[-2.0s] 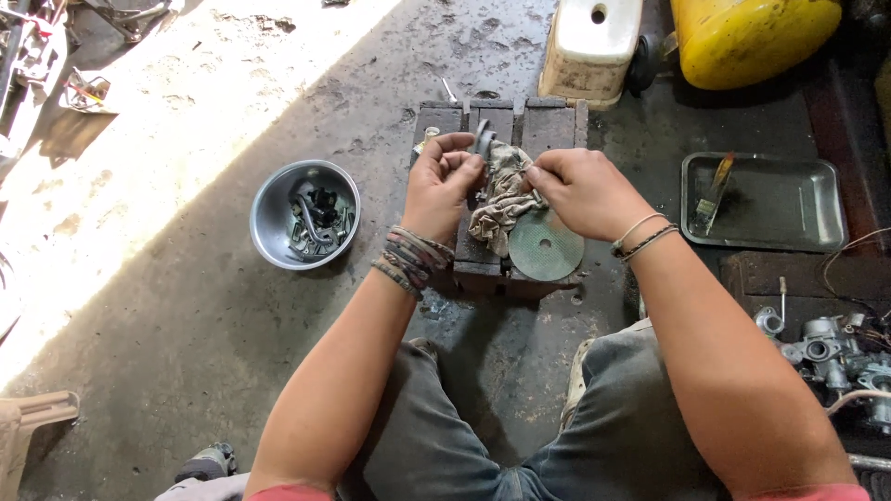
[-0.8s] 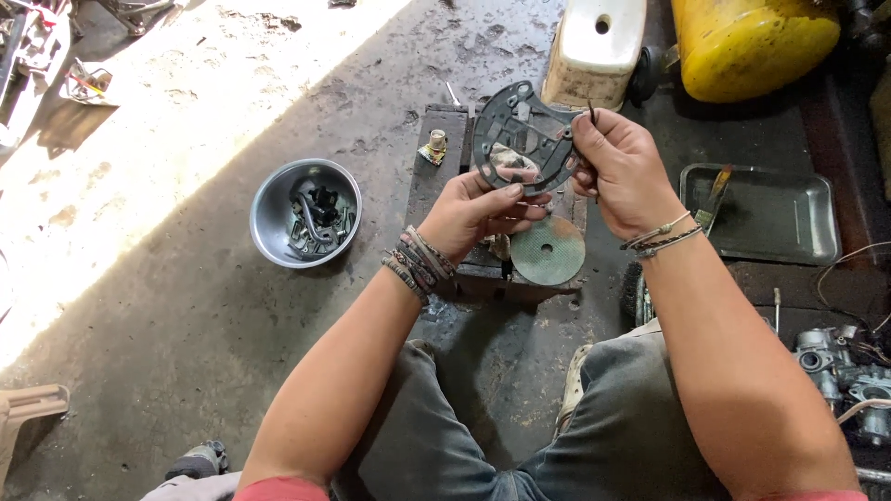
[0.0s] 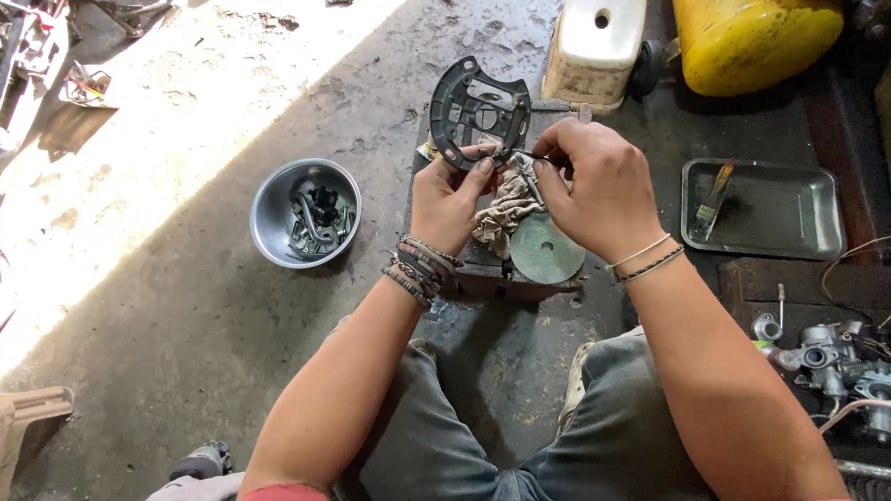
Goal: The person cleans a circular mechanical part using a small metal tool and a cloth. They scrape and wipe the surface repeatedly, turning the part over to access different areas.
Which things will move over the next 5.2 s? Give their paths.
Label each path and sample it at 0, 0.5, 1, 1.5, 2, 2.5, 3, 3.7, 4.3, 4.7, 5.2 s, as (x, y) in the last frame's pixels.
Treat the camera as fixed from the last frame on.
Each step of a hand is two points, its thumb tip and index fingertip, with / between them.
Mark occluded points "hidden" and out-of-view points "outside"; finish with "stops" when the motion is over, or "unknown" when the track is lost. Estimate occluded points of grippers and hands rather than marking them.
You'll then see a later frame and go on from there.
dark round metal plate with cutouts: (480, 117) (493, 121) (502, 129) (505, 136) (502, 141) (505, 151) (509, 153) (492, 149) stops
thin metal scraping tool: (533, 156) (533, 169) (528, 168) (524, 169) (525, 175) (526, 180) hidden hidden (516, 173) hidden hidden
left hand: (490, 156)/(494, 144) (496, 161)/(499, 146) (504, 170)/(506, 158) (503, 181)/(505, 169) (500, 182)/(501, 170) (507, 196)/(505, 186) (508, 196)/(505, 188) (498, 189)/(488, 197) (497, 186)/(492, 187) stops
right hand: (545, 164)/(539, 155) (542, 173)/(539, 164) (538, 181)/(540, 161) (537, 175)/(547, 175) (537, 184)/(534, 189) (535, 185)/(543, 188) (538, 189)/(543, 186) (525, 177)/(531, 180) stops

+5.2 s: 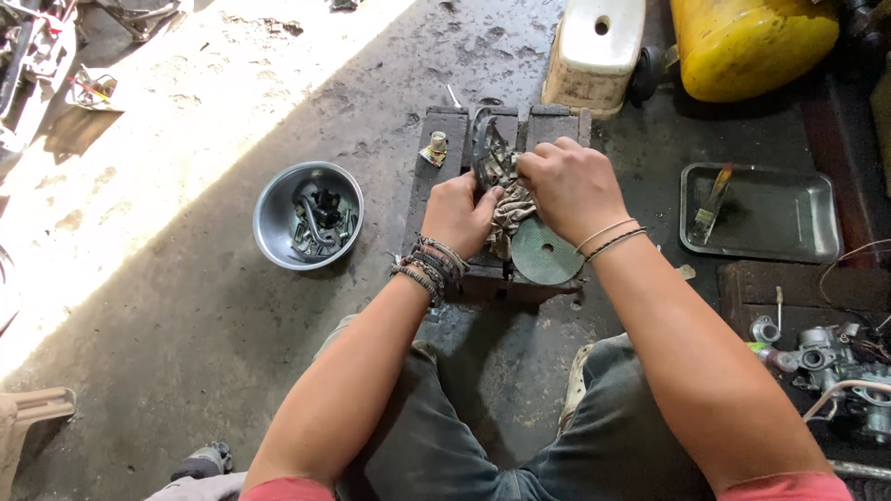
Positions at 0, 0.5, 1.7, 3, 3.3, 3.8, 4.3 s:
right hand: (528, 178)/(532, 182) (524, 182)/(532, 182) (530, 192)/(532, 196) (529, 192)/(535, 184) (521, 187)/(532, 190) (526, 201)/(533, 194) (527, 194)/(535, 192)

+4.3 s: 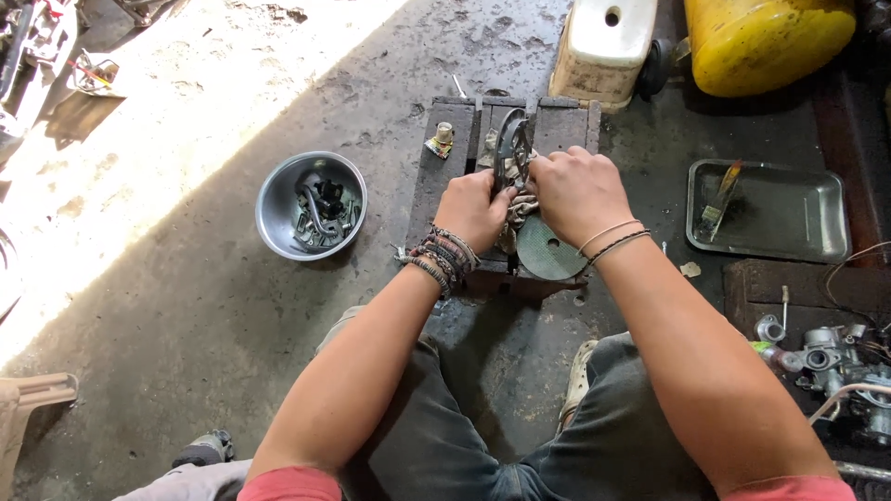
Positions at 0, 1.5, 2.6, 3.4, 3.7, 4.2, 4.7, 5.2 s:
dark round metal plate with cutouts: (512, 152) (516, 127) (513, 114) (535, 125) (561, 138) (528, 176) (486, 149) (496, 153)
thin metal scraping tool: hidden (582, 133) (534, 165) (566, 117) (617, 97) (570, 112) (539, 157) (541, 162)
left hand: (514, 188)/(504, 192) (515, 164)/(521, 155) (511, 164)/(506, 141) (536, 178)/(533, 156) (566, 194)/(553, 196) (508, 149)/(520, 157) (470, 127)/(453, 135) (491, 149)/(469, 125)
right hand: (535, 185)/(543, 183) (589, 144)/(582, 130) (548, 171)/(544, 161) (573, 132)/(562, 137) (629, 104)/(612, 121) (576, 122)/(566, 126) (544, 163)/(535, 145) (553, 168)/(552, 163)

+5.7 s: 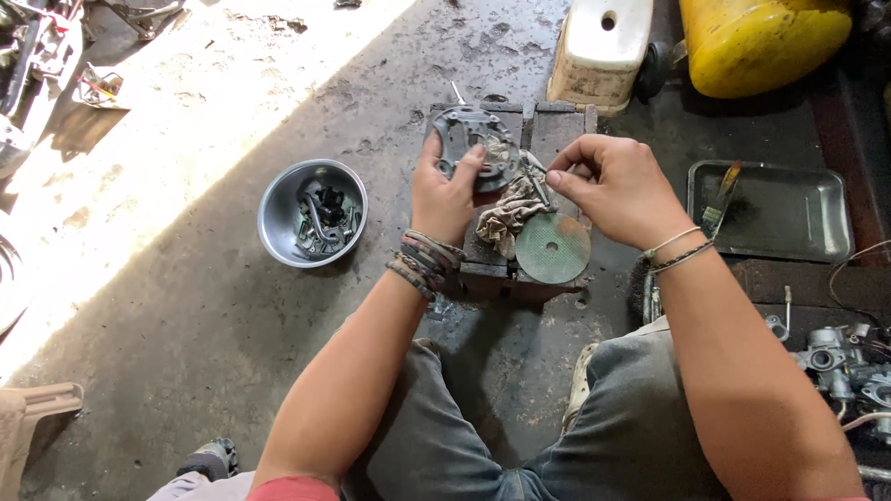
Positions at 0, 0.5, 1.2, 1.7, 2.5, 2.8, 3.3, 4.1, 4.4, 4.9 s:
dark round metal plate with cutouts: (475, 149) (486, 158) (489, 158) (496, 163) (480, 158) (485, 160) stops
thin metal scraping tool: (542, 170) (530, 165) (526, 169) (525, 173) (524, 166) (524, 166) (522, 174) (531, 161) (527, 161) (522, 160)
left hand: (479, 146)/(456, 124) (490, 151)/(472, 133) (503, 164)/(465, 135) (504, 171)/(468, 142) (484, 151)/(460, 133) (485, 153)/(467, 136) (495, 165)/(457, 137) (484, 158)/(458, 135) stops
right hand: (559, 178)/(555, 174) (539, 177)/(536, 169) (534, 181)/(535, 170) (538, 181)/(538, 174) (536, 181)/(531, 170) (538, 177)/(533, 168) (534, 184)/(529, 176) (540, 171)/(537, 165) stops

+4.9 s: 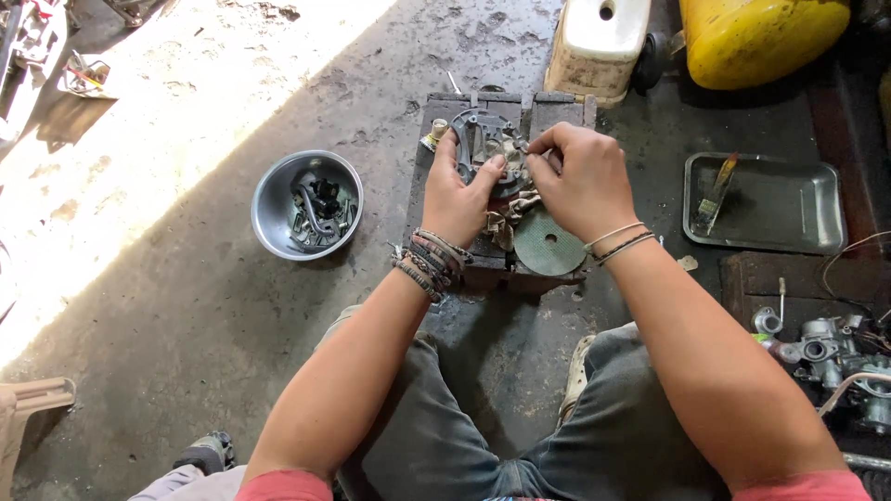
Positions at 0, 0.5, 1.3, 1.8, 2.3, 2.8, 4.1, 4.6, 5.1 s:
dark round metal plate with cutouts: (489, 153) (491, 155) (506, 149) (514, 152) (493, 156) (497, 154) (500, 136) (501, 142) (502, 148)
thin metal scraping tool: (523, 152) (533, 174) (540, 176) (536, 183) (561, 145) (545, 155) (552, 149) (559, 145) (572, 142)
left hand: (490, 152)/(456, 129) (495, 148)/(466, 131) (509, 164)/(481, 109) (519, 170)/(498, 106) (492, 151)/(466, 132) (493, 151)/(475, 131) (498, 147)/(485, 114) (492, 156)/(483, 124) (498, 154)/(493, 123)
right hand: (536, 160)/(535, 154) (543, 182)/(536, 180) (557, 179)/(546, 176) (552, 182)/(543, 183) (580, 158)/(569, 146) (568, 169)/(553, 155) (566, 152)/(568, 151) (571, 148)/(576, 147) (586, 148)/(592, 144)

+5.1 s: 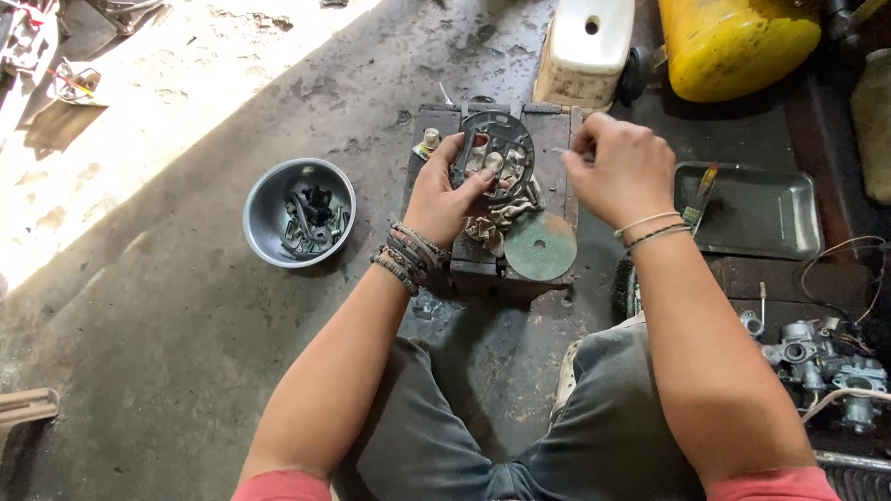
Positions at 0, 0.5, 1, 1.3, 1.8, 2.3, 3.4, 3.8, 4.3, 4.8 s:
dark round metal plate with cutouts: (493, 157) (488, 160) (484, 159) (482, 152) (487, 144) (510, 150) (504, 162) (502, 164) (500, 169) (487, 174)
thin metal scraping tool: (560, 152) (555, 169) (538, 177) (533, 163) (561, 133) (566, 134) (548, 169) (543, 169) (538, 169) (538, 162)
left hand: (489, 163)/(483, 133) (478, 158)/(470, 137) (476, 158)/(469, 136) (466, 159)/(458, 137) (471, 154)/(468, 123) (502, 171)/(460, 115) (546, 220)/(487, 103) (540, 215)/(484, 105) (537, 218)/(479, 116) (535, 205)/(462, 131)
right hand: (573, 157)/(578, 153) (572, 171)/(569, 169) (549, 181)/(548, 179) (550, 172)/(549, 167) (555, 146)/(553, 143) (556, 147)/(554, 155) (549, 158)/(548, 177) (545, 164)/(544, 170) (545, 166)/(539, 179) (547, 168)/(545, 169)

